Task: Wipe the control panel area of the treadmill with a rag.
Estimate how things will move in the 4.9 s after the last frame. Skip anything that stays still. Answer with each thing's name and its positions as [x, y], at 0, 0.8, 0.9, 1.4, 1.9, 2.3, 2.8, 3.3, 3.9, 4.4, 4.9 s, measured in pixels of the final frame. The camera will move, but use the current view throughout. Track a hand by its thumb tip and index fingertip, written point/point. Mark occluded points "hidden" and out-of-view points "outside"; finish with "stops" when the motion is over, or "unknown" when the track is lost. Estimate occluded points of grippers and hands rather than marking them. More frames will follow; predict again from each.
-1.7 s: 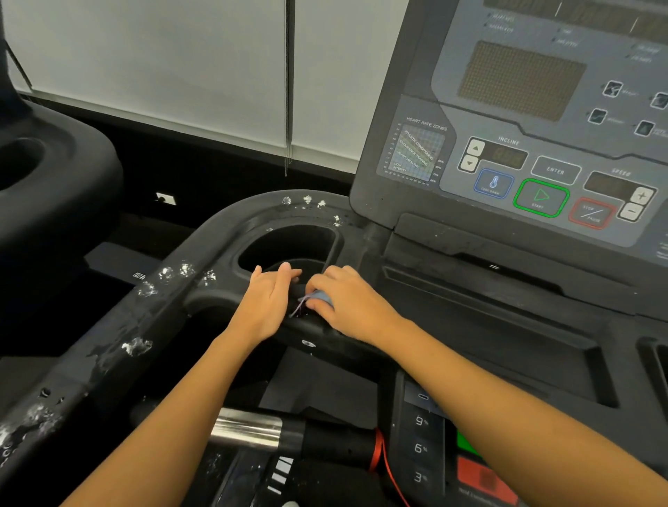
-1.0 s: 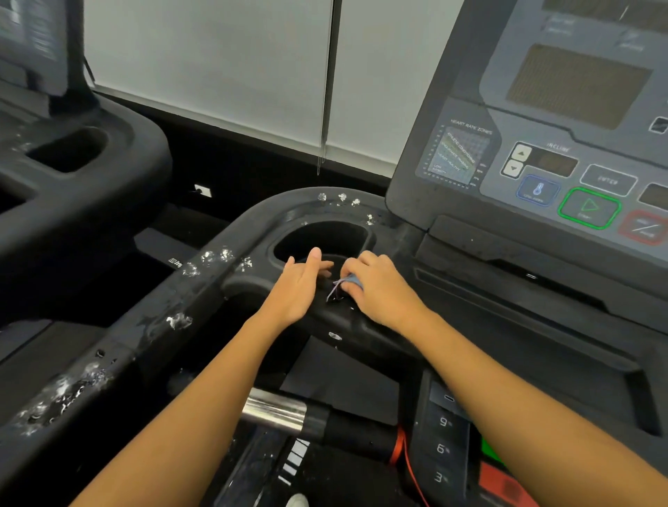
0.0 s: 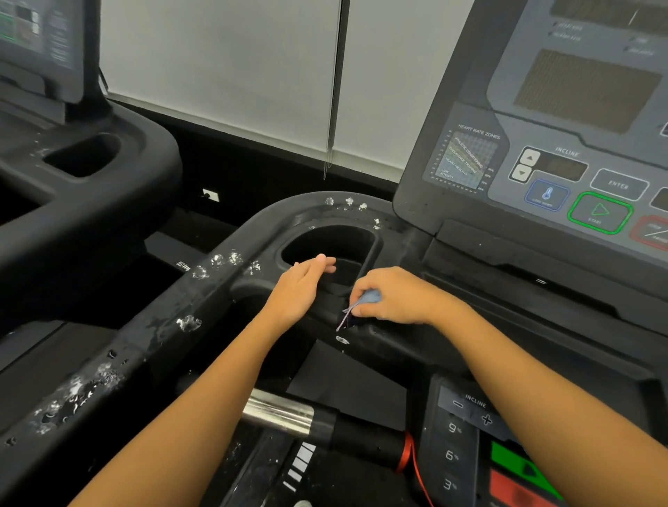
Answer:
blue and red patchwork rag: [365, 301] [292, 328] [303, 337] [352, 367] [349, 381] [339, 376] [391, 431] [326, 395] [254, 383] [299, 412] [233, 388]
left hand: [320, 254]/[336, 255] [293, 343]/[288, 320] [305, 348]/[295, 335] [357, 353]/[344, 351] [362, 354]/[354, 360] [350, 346]/[341, 353] [411, 430]/[407, 386] [325, 389]/[327, 393] [241, 382]/[246, 381] [284, 400]/[294, 389] [242, 407]/[229, 375]
right hand: [350, 309]/[348, 307] [379, 248]/[374, 245] [374, 256]/[373, 249] [358, 274]/[363, 258] [353, 276]/[362, 257] [352, 277]/[362, 257] stops

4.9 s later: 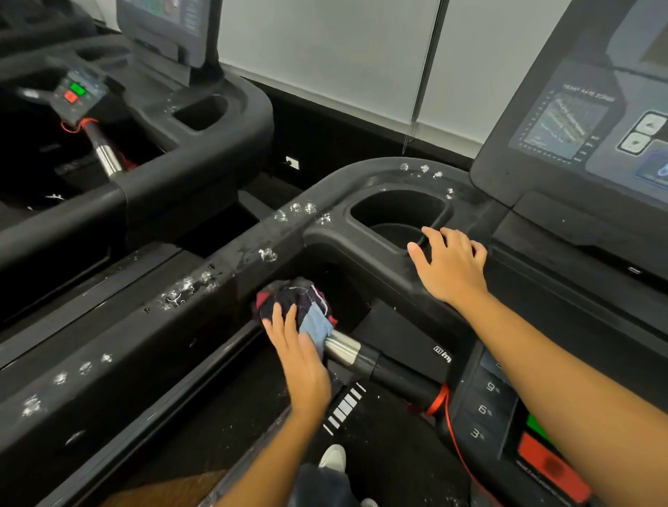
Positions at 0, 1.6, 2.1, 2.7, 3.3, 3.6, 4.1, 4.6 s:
blue and red patchwork rag: [296, 313] hidden [412, 192] [459, 190] [447, 176] [421, 169] [412, 169] [418, 167]
right hand: [415, 243]/[426, 226] [424, 232]/[420, 222] [406, 187]/[401, 184] [458, 205]/[466, 200] [429, 176]/[448, 160] [409, 176]/[415, 157] [401, 173]/[404, 153] [408, 171]/[408, 154]

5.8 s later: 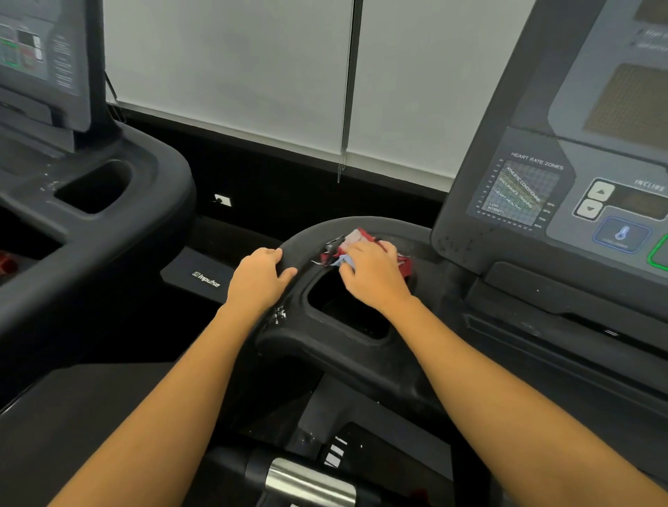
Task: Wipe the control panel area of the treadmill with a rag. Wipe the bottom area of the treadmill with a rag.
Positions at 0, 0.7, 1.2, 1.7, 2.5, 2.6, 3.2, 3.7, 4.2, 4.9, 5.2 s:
blue and red patchwork rag: [361, 252] [406, 259] [391, 247] [356, 250] [261, 298] [259, 297] [229, 330] [262, 322] [284, 319] [289, 315] [311, 281]
left hand: [294, 267]/[277, 244] [292, 268]/[276, 246] [293, 267]/[275, 245] [257, 287]/[229, 266] [223, 371]/[182, 339] [222, 370]/[184, 339] [220, 371]/[186, 343] [221, 371]/[181, 340] stops
right hand: [345, 257]/[341, 254] [402, 253]/[407, 253] [383, 244]/[389, 238] [349, 252]/[351, 248] [249, 309]/[239, 303] [245, 305]/[239, 294] [218, 346]/[205, 332] [251, 348]/[246, 319] [269, 333]/[268, 316] [280, 329]/[273, 317] [305, 279]/[300, 271]

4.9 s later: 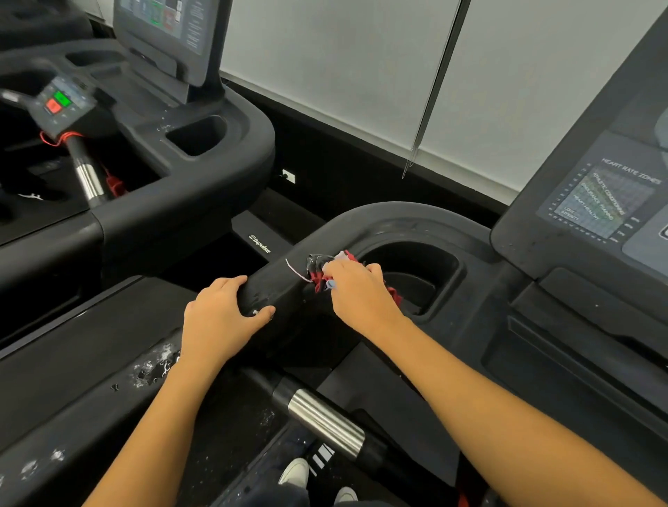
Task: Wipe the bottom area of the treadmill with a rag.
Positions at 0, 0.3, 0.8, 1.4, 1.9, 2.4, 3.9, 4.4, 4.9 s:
blue and red patchwork rag: [338, 274] [364, 249] [321, 285] [305, 309] [304, 276] [306, 271] [205, 347] [163, 378] [157, 376]
left hand: [273, 303]/[244, 269] [273, 303]/[243, 269] [277, 300]/[246, 266] [316, 302]/[296, 259] [307, 307]/[312, 278] [312, 295]/[313, 265] [223, 343]/[205, 324] [180, 377]/[162, 353] [176, 394]/[154, 366]
right hand: [328, 284]/[324, 272] [359, 246]/[355, 239] [323, 285]/[318, 287] [345, 259]/[301, 275] [338, 292]/[342, 264] [334, 297]/[341, 266] [276, 405]/[296, 372] [277, 400]/[298, 370] [277, 399]/[298, 371]

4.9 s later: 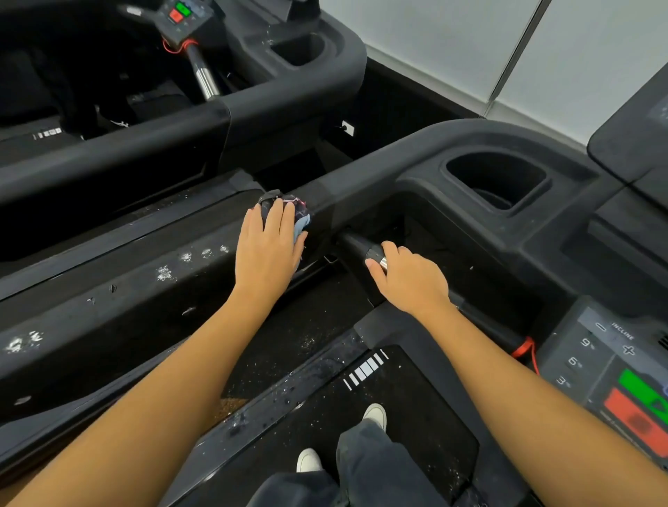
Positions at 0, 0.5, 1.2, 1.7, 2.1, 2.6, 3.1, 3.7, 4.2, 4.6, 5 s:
blue and red patchwork rag: [285, 217] [325, 201] [340, 203] [293, 218] [290, 224] [290, 229] [285, 232] [290, 273] [295, 274] [283, 216] [270, 217]
left hand: [298, 233]/[282, 210] [324, 175]/[315, 176] [351, 176]/[331, 182] [305, 227]/[283, 201] [310, 204]/[288, 191] [285, 264]/[289, 214] [281, 261]/[285, 213] [292, 249]/[280, 225] [217, 279]/[209, 248] [110, 279]/[115, 281] [107, 283]/[114, 283]
right hand: [371, 256]/[386, 244] [369, 255]/[384, 241] [369, 255]/[385, 244] [370, 256]/[385, 241] [370, 256]/[385, 242] [371, 257]/[387, 243] [371, 257]/[386, 242] [336, 242]/[338, 226] [285, 252]/[278, 263] [264, 233]/[271, 205] [257, 239]/[261, 209]

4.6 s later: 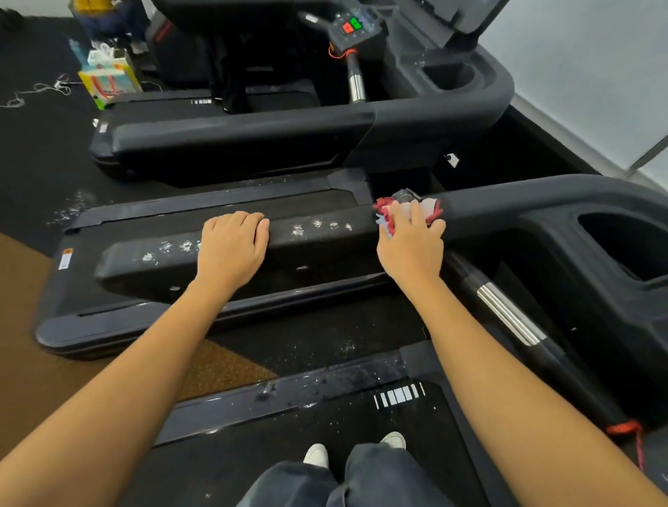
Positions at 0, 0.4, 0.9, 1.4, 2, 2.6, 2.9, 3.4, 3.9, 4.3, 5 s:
blue and red patchwork rag: [407, 214] [396, 212] [345, 219] [299, 230] [310, 230] [328, 262] [329, 265] [326, 271] [303, 232] [228, 256] [207, 248]
left hand: [262, 220]/[258, 224] [258, 222]/[256, 225] [256, 219]/[257, 223] [256, 221]/[256, 229] [257, 222]/[255, 226] [257, 220]/[257, 224] [259, 220]/[258, 225] [256, 221]/[258, 223] [278, 217]/[284, 201] [231, 240]/[193, 201] [237, 224]/[228, 224]
right hand: [386, 224]/[399, 202] [379, 227]/[389, 203] [337, 237]/[341, 213] [294, 261]/[294, 224] [299, 252]/[296, 217] [326, 296]/[328, 241] [327, 300]/[331, 241] [348, 294]/[319, 252] [297, 215]/[287, 208] [273, 203]/[256, 185] [291, 216]/[299, 216]

